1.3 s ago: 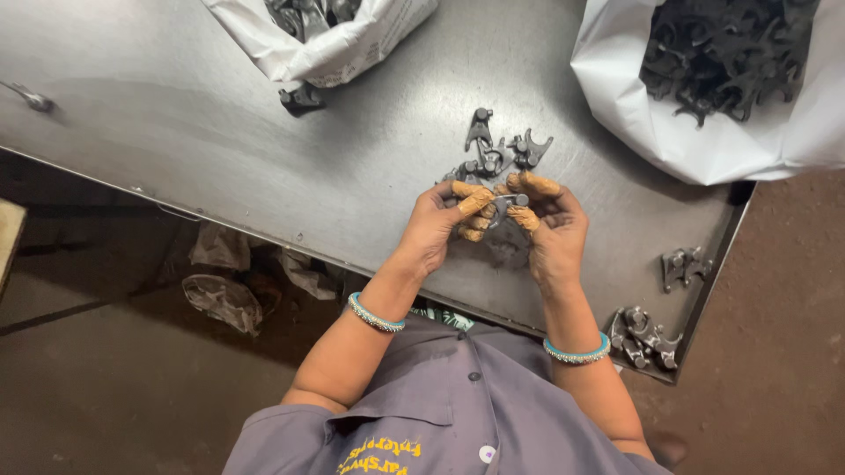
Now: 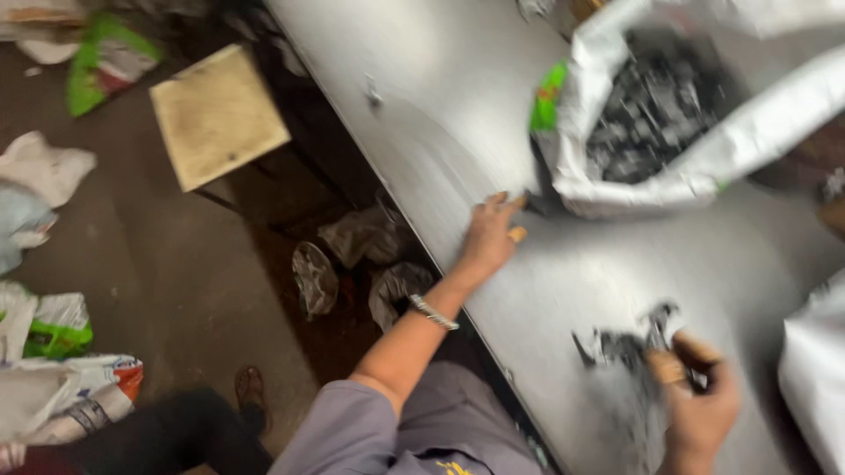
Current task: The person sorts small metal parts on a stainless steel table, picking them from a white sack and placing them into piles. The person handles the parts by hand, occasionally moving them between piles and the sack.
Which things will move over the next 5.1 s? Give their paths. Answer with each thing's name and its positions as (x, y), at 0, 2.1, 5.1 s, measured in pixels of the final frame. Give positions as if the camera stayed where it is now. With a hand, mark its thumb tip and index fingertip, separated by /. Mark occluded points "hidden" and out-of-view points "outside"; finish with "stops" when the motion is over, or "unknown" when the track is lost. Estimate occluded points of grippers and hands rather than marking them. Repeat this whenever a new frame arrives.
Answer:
dark metal shift fork: (536, 202) (565, 272) hidden
left hand: (522, 232)/(524, 198) (566, 282)/(566, 267) (396, 151)/(377, 124)
right hand: (665, 362)/(690, 345) (574, 341)/(596, 297) (575, 317)/(586, 278)

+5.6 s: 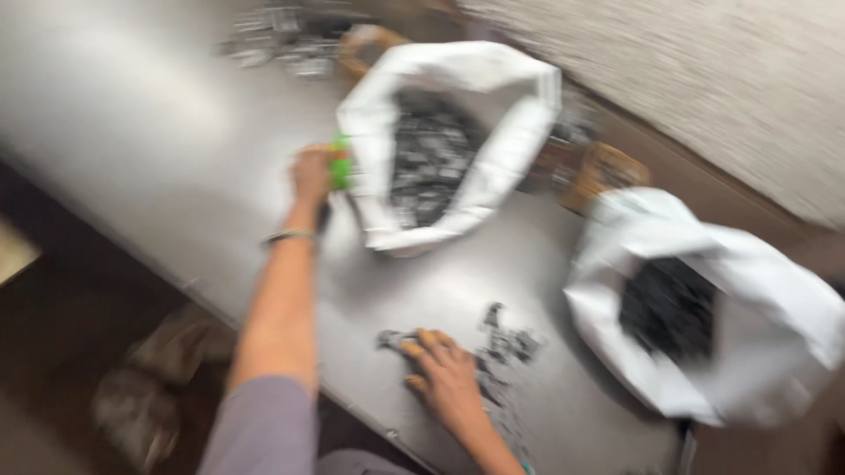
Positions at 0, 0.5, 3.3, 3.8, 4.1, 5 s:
shiny metal shift fork: hidden hidden (246, 180) (416, 331) (453, 339) (511, 369)
dark metal shift fork: hidden hidden hidden (491, 439) (492, 441) (513, 454)
dark metal shift fork: hidden hidden hidden (407, 344) (446, 347) (489, 365)
dark metal shift fork: hidden hidden hidden (396, 355) (441, 359) (517, 389)
left hand: (344, 145)/(344, 136) (361, 255)/(362, 230) (282, 189)/(268, 170) (401, 397)/(396, 319) (441, 384)/(434, 320) (491, 450)/(493, 440)
right hand: (410, 384)/(407, 346) (431, 367)/(431, 363) (488, 389)/(508, 345) (498, 415)/(521, 384) (465, 454)/(505, 427) (535, 447)/(510, 436)

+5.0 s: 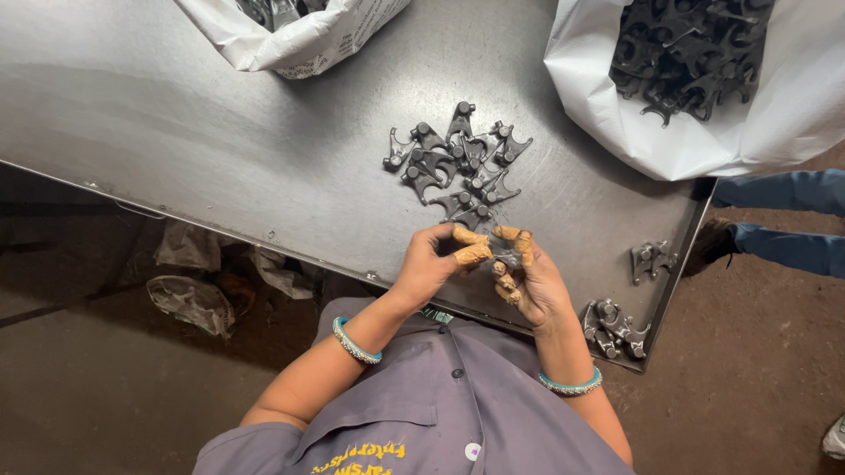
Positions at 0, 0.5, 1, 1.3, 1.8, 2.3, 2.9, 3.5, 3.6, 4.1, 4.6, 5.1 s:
dark metal shift fork: (475, 215) (475, 215) (475, 240) (478, 248) (491, 236) hidden hidden hidden hidden hidden hidden hidden
dark metal shift fork: (492, 189) (492, 189) (492, 189) (492, 189) (492, 189) (492, 189) (497, 224) (491, 232) (492, 231) hidden hidden hidden
dark metal shift fork: (483, 175) (483, 175) (483, 175) (483, 175) (483, 175) (483, 175) (483, 175) (483, 175) (483, 175) (483, 175) (502, 221) (495, 216)
left hand: (479, 254)/(482, 243) (437, 212)/(423, 184) (409, 196)/(401, 166) (421, 208)/(412, 176) (468, 236)/(472, 226) (453, 227)/(446, 205) (462, 214)/(456, 197) (466, 224)/(474, 220) (466, 225)/(474, 222) (436, 205)/(407, 158) (425, 221)/(414, 174) (437, 221)/(425, 178)
right hand: (528, 239)/(503, 235) (600, 199)/(607, 178) (479, 254)/(483, 221) (484, 255)/(493, 232) (517, 231)/(494, 222) (596, 171)/(608, 147) (493, 235)/(512, 221) (514, 241)/(507, 230) (518, 235)/(504, 231) (546, 177)/(555, 147) (487, 245)/(505, 226) (480, 234)/(494, 218)

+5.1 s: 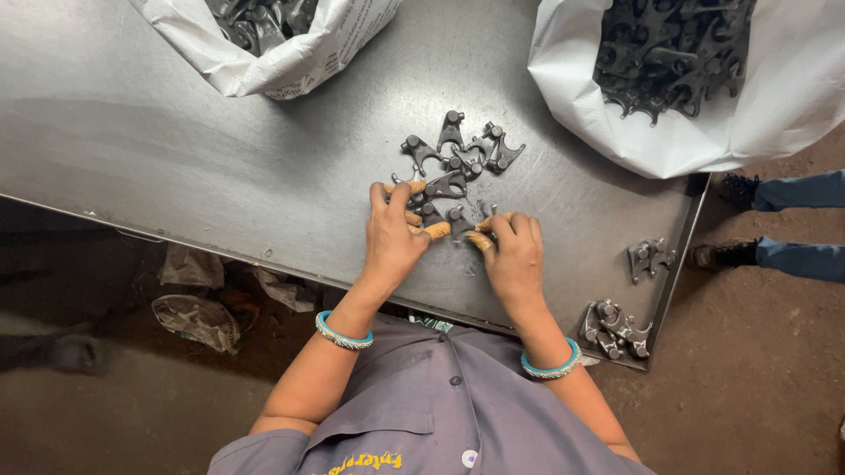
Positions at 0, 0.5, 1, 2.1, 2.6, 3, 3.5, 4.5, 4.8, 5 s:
dark metal shift fork: (420, 152) (420, 152) (420, 152) (420, 152) (420, 152) (420, 152) (420, 152) (431, 150) (448, 157) (448, 157)
dark metal shift fork: (488, 222) (525, 214) (616, 96) hidden hidden hidden hidden hidden hidden hidden
dark metal shift fork: (504, 153) (504, 153) (504, 153) (494, 221) (494, 215) hidden hidden hidden hidden hidden
dark metal shift fork: hidden hidden (484, 143) (484, 143) (484, 143) (483, 144) (546, 191) hidden hidden hidden
dark metal shift fork: hidden hidden (469, 159) (469, 159) (469, 159) (469, 159) (469, 159) (485, 157) (517, 182) (535, 184)
left hand: (431, 230)/(416, 188) (438, 216)/(419, 183) (439, 221)/(419, 183) (475, 206)/(482, 195) (467, 209)/(461, 191) (433, 234)/(426, 172) (460, 233)/(458, 177) (439, 202)/(418, 143) (455, 214)/(437, 156) (457, 217)/(437, 156)
right hand: (474, 240)/(487, 224) (544, 214)/(523, 203) (603, 137)/(592, 110) (508, 236)/(511, 208) (524, 197)/(513, 194) (498, 163)/(480, 122) (556, 188)/(547, 172) (490, 189)/(496, 156) (522, 199)/(533, 179) (559, 193)/(550, 178)

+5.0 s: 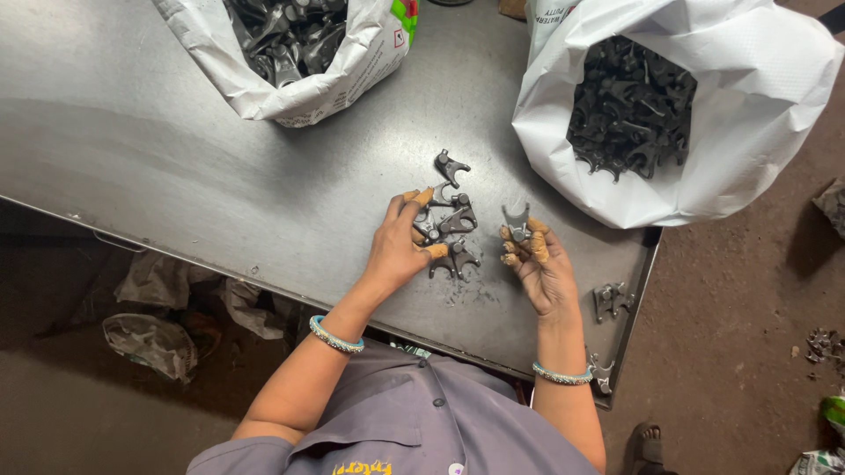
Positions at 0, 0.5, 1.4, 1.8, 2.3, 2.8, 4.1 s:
dark metal shift fork: (462, 203) (462, 203) (498, 212) (469, 227) hidden hidden hidden
dark metal shift fork: (457, 222) (457, 222) hidden hidden (432, 231) (474, 248) (459, 270)
left hand: (441, 251)/(427, 194) (429, 247)/(415, 200) (468, 240)/(462, 211) (447, 225)/(446, 213) (440, 251)/(422, 211) (469, 255)/(459, 224) (449, 237)/(453, 245)
right hand: (533, 236)/(526, 222) (522, 180)/(530, 161) (513, 219)/(513, 191) (489, 223)/(487, 221) (453, 232)/(451, 209) (517, 234)/(514, 210) (497, 242)/(486, 264)

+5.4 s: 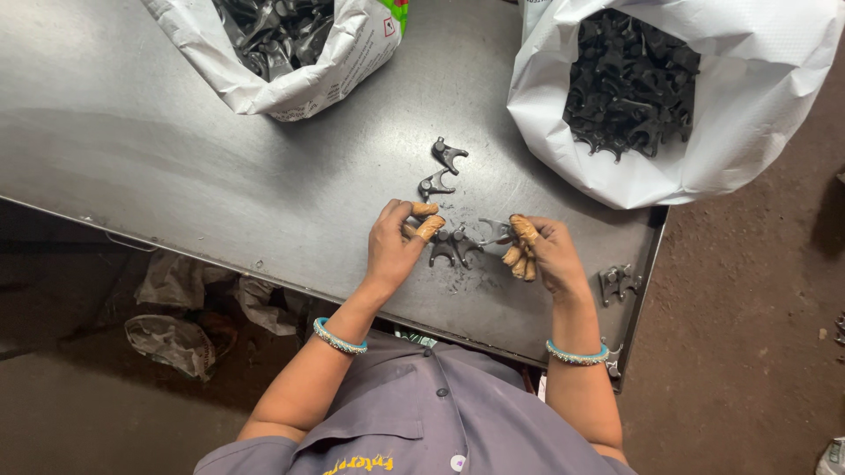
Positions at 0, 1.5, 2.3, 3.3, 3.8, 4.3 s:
shiny metal shift fork: (421, 213) (421, 213) (446, 229) (438, 230) (464, 241) (469, 250)
dark metal shift fork: (463, 247) (463, 247) (517, 246) (661, 249) hidden hidden
left hand: (436, 226)/(428, 211) (408, 232)/(421, 190) (452, 255)/(449, 208) (445, 248)/(444, 223) (433, 225)/(434, 213) (439, 235)/(441, 211)
right hand: (518, 219)/(507, 236) (490, 260)/(499, 231) (539, 228)/(537, 208) (637, 256)/(664, 247) (568, 258)/(593, 238) (475, 260)/(486, 239)

